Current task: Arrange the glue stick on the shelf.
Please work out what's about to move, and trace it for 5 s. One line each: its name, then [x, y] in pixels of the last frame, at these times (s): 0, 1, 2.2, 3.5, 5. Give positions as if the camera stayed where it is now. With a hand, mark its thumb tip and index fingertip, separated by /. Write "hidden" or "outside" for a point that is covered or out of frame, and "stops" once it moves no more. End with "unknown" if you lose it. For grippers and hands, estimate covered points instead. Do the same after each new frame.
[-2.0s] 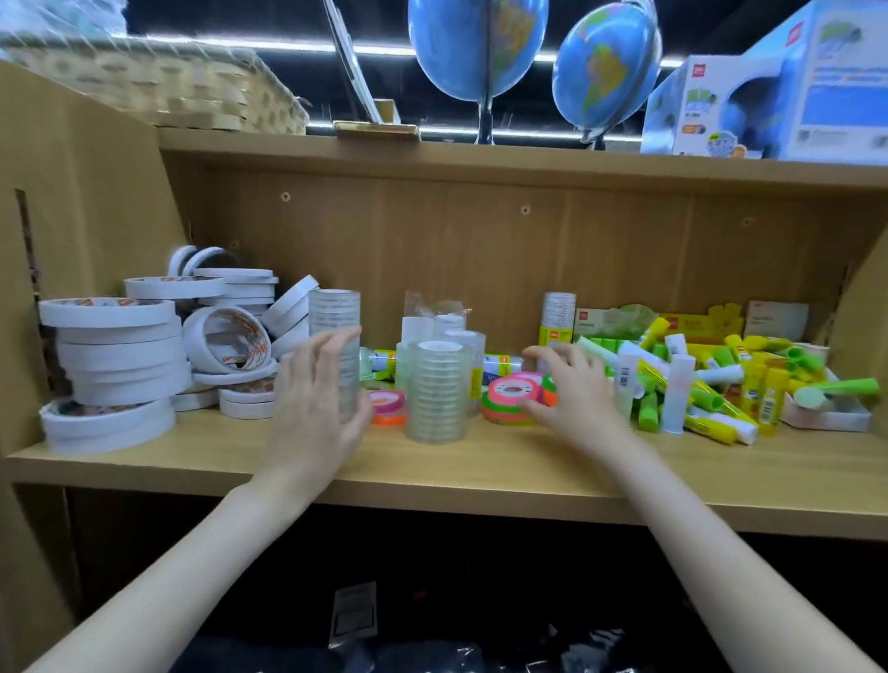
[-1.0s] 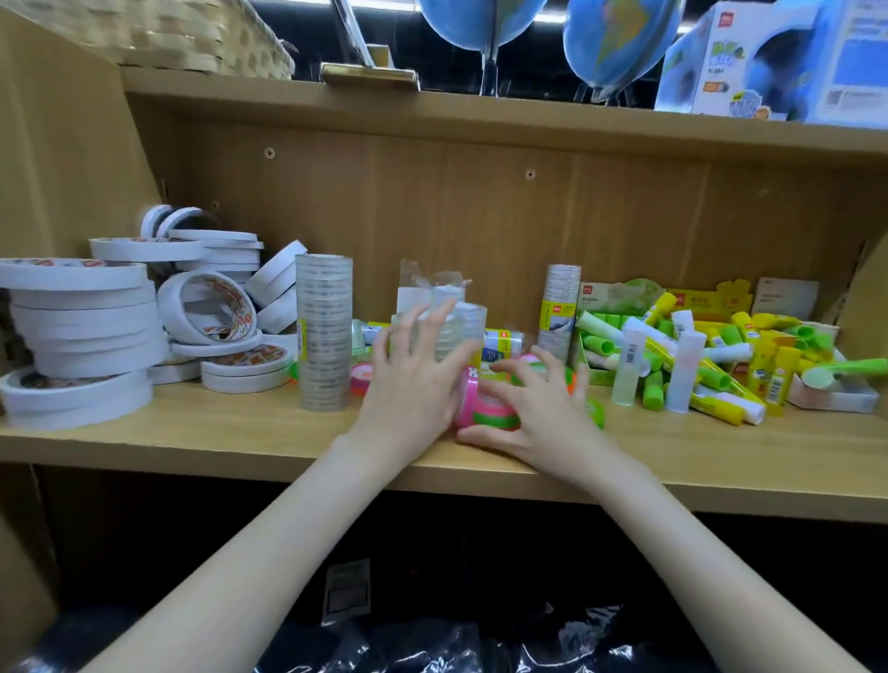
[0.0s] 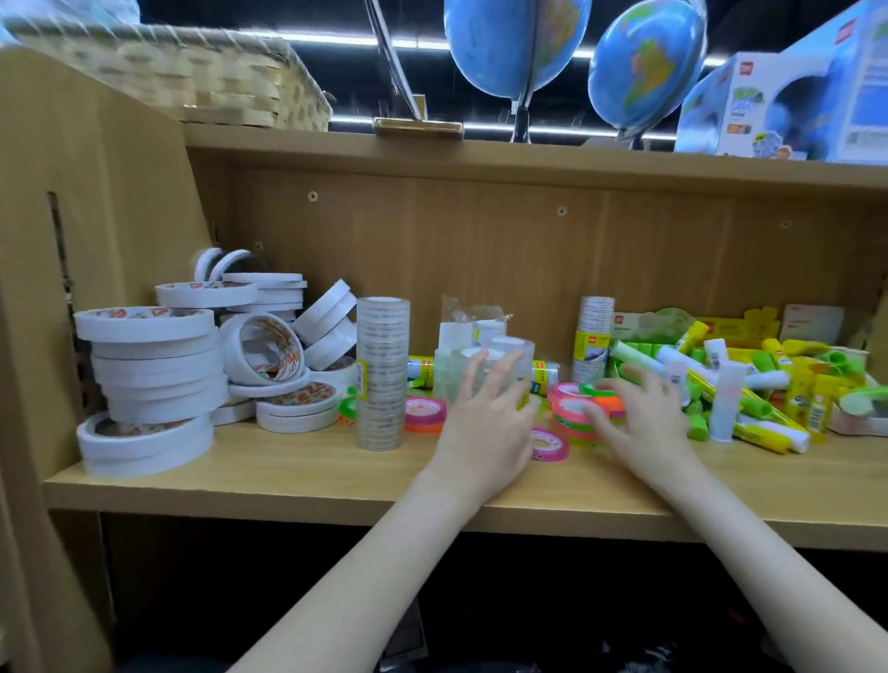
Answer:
short stack of clear tape rolls: [479, 386] [476, 399] [487, 399] [458, 406] [482, 394]
wide clear tape pack with yellow label: [515, 364] hidden [509, 377] [534, 390] [534, 390]
narrow tape pack with yellow label: [544, 376] hidden hidden [502, 343] hidden
white glue stick with pale green cap: [857, 404] hidden hidden hidden outside
left hand: [517, 438]/[516, 428] [393, 369]/[353, 307] [513, 402]/[506, 335] [482, 412]/[468, 362] [826, 444]/[814, 420]
right hand: [582, 408]/[594, 384] [449, 411]/[447, 346] [499, 368]/[485, 338] [504, 329]/[491, 310] [846, 417]/[874, 366]

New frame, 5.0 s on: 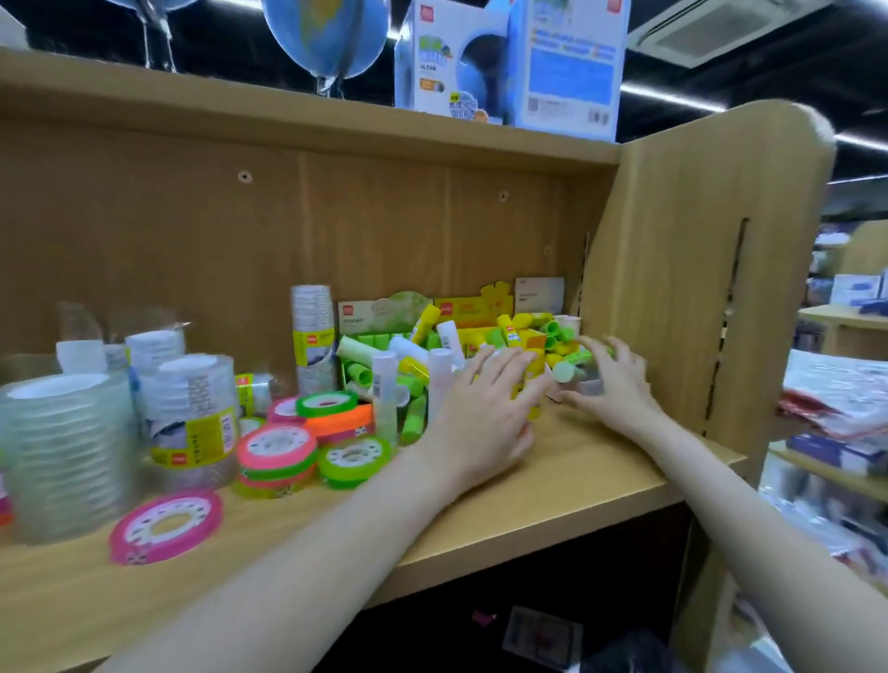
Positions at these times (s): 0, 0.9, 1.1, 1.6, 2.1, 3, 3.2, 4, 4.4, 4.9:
white glue stick with pale green cap: [569, 372] [596, 337] [577, 397] [536, 377] stops
green glue stick: hidden [558, 322] [535, 399] [535, 399] [535, 399] [535, 399] [535, 399] [556, 380] [543, 378] [543, 376]
bunch of yellow and green glue sticks: hidden [546, 336] [546, 336] [546, 336] [557, 326] [576, 337] [595, 332] [559, 412] stops
small bunch of green and yellow glue sticks: hidden hidden hidden hidden hidden hidden [575, 358] [575, 358] [558, 354] [572, 336]
left hand: [520, 428]/[521, 399] [527, 419]/[530, 401] [543, 423]/[547, 367] [566, 420]/[567, 389] [560, 425]/[557, 413] [527, 411]/[551, 381] [524, 409]/[549, 382] [558, 430]/[557, 378] [553, 420]/[562, 371] [551, 420]/[566, 375]
right hand: [556, 386]/[576, 333] [615, 315]/[624, 323] [581, 364]/[573, 379] [556, 370]/[540, 329] [553, 346]/[548, 334] [577, 347]/[573, 334] [602, 342]/[600, 327] [571, 384]/[564, 371] [540, 371]/[531, 342] [577, 346]/[571, 333]

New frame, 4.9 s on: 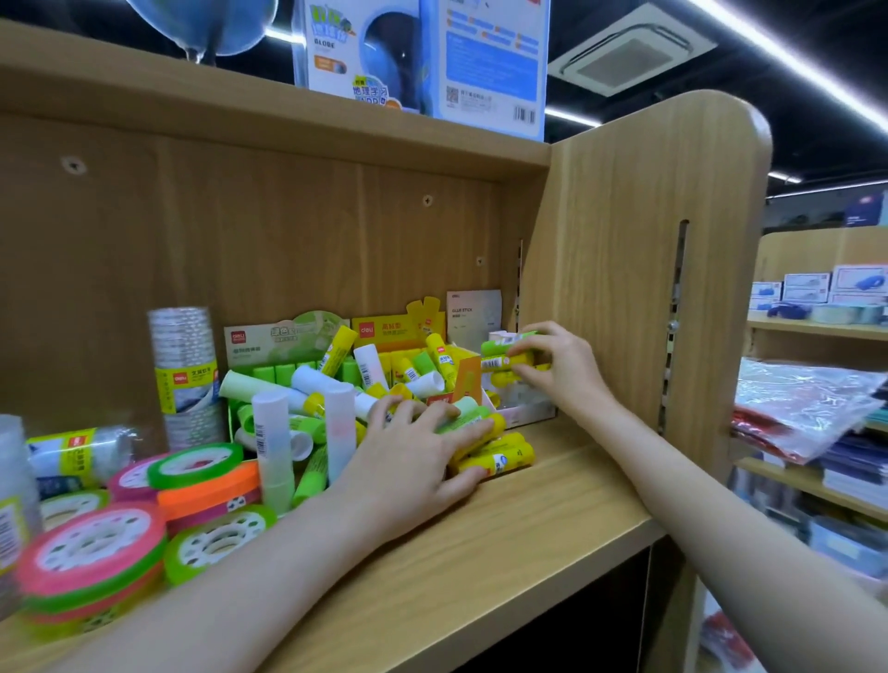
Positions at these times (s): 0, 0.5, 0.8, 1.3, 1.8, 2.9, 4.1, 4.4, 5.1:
white glue stick with pale green cap: [462, 408] [462, 408] [462, 408] [457, 405] [453, 402] [502, 368] [505, 370] [508, 371] [485, 369]
small bunch of green and yellow glue sticks: [508, 358] [550, 429] [550, 447] [543, 442] [535, 437] stops
left hand: [486, 469]/[504, 405] [492, 469]/[502, 406] [485, 484]/[483, 452] [499, 476]/[472, 409] [489, 467]/[467, 415] [483, 460]/[485, 414] [484, 464]/[498, 403] [482, 465]/[497, 404] [480, 464]/[487, 406]
right hand: [516, 367]/[509, 352] [535, 431]/[537, 413] [550, 412]/[522, 421] [486, 406]/[458, 401] [457, 400]/[447, 399] [509, 364]/[511, 339] [514, 366]/[518, 341] [530, 363]/[525, 347] [424, 385]/[426, 375]

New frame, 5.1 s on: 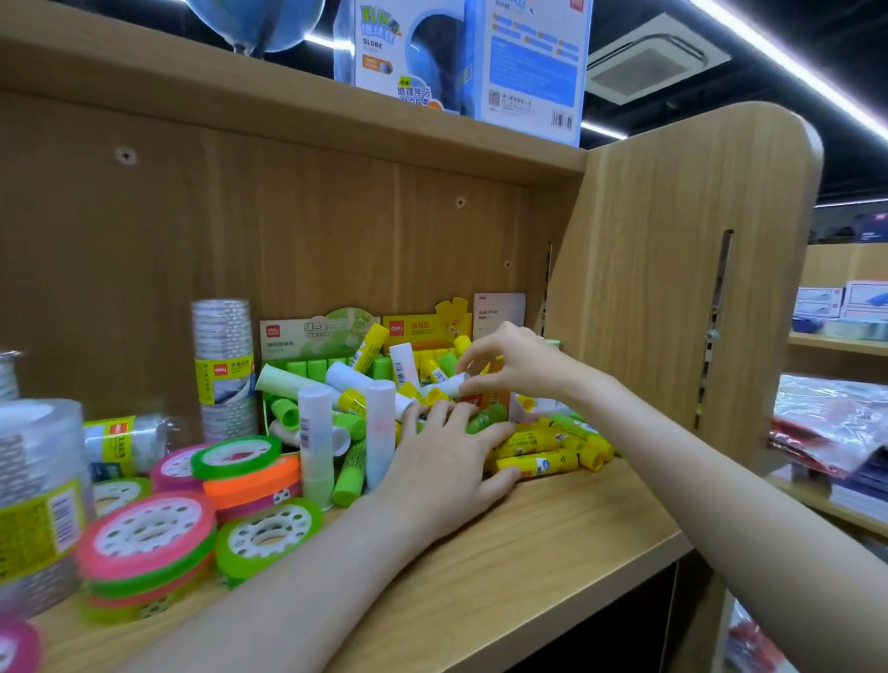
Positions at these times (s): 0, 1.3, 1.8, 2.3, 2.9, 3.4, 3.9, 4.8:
white glue stick with pale green cap: [451, 386] [558, 368] [551, 392] [581, 363] [564, 374] [567, 387] stops
white glue stick with pale blue cap: [404, 366] [404, 366] [404, 366] [404, 366] [404, 366] [404, 366] [417, 368] [558, 365]
right hand: [455, 387]/[456, 376] [550, 355]/[560, 333] [537, 394]/[550, 384] [570, 364]/[588, 334] [571, 388]/[581, 367] [527, 345]/[525, 317] [417, 359]/[416, 345] [548, 365]/[543, 340]

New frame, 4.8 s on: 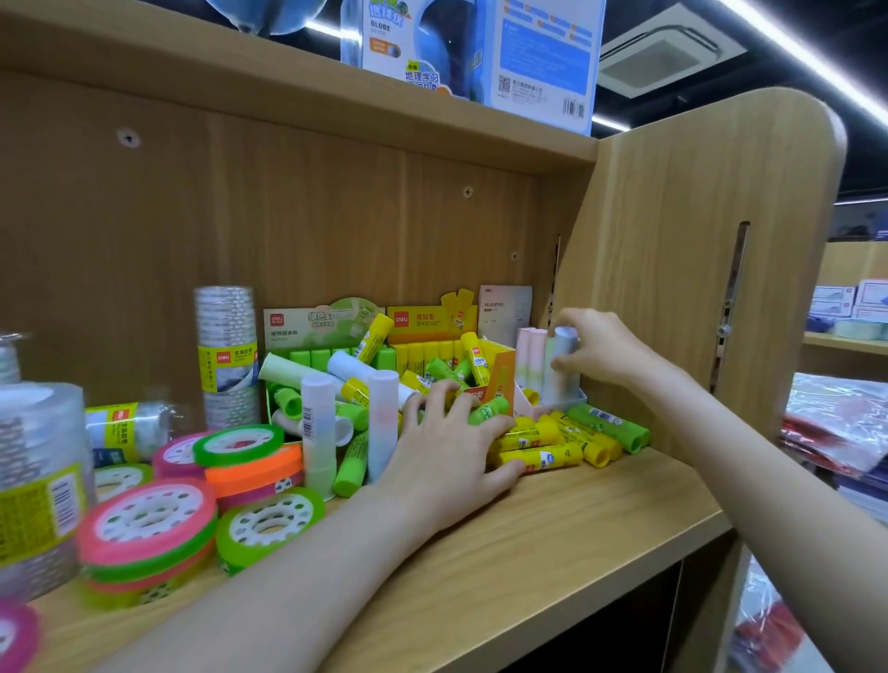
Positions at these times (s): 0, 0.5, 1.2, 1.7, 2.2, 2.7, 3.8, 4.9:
white glue stick with pale blue cap: [565, 358] [527, 345] [520, 354] stops
right hand: [554, 359]/[550, 333] [521, 334]/[535, 314] [519, 331]/[524, 330] [514, 330]/[519, 329] [520, 328]/[520, 326] [521, 328]/[521, 325] [530, 391]/[525, 378] [535, 336]/[503, 317]

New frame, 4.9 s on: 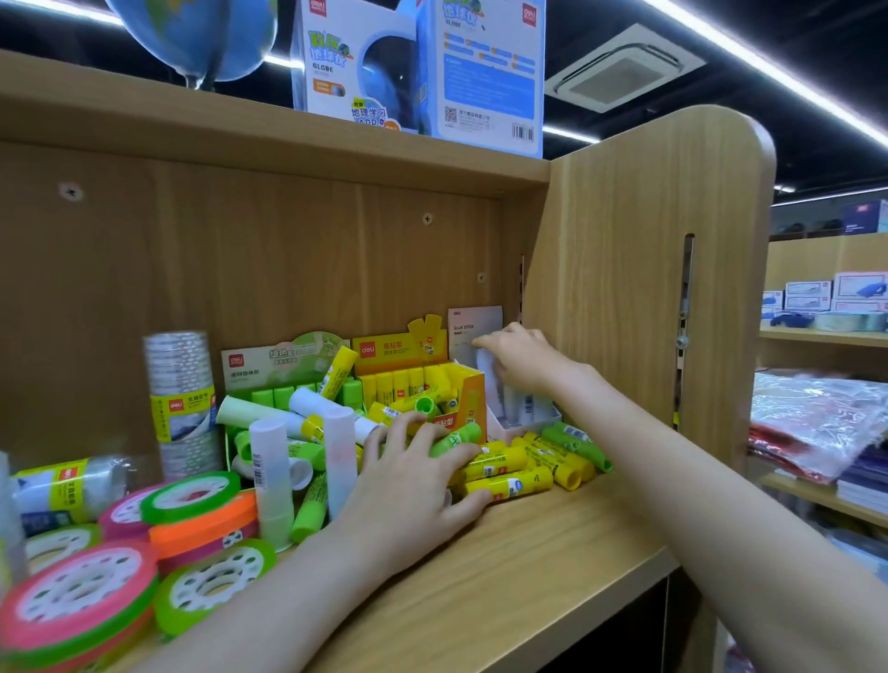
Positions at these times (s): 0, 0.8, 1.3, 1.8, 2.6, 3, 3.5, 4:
white pastel glue stick: hidden hidden hidden hidden [421, 493] [421, 497] [504, 412] [548, 382]
white glue stick with pale pink cap: [340, 461] [340, 461] [340, 461] [340, 461] [354, 467] [389, 457] [431, 444] [475, 468]
left hand: [490, 494]/[485, 430] [496, 491]/[486, 444] [488, 499]/[484, 431] [458, 548]/[437, 494] [355, 408]/[358, 382] [380, 408]/[402, 391] [448, 457]/[443, 426] [505, 508]/[498, 419]
right hand: [506, 357]/[473, 339] [511, 347]/[493, 347] [505, 354]/[469, 337] [493, 452]/[468, 444] [426, 510]/[414, 476] [421, 487]/[416, 475] [550, 399]/[556, 403] [533, 393]/[545, 410]

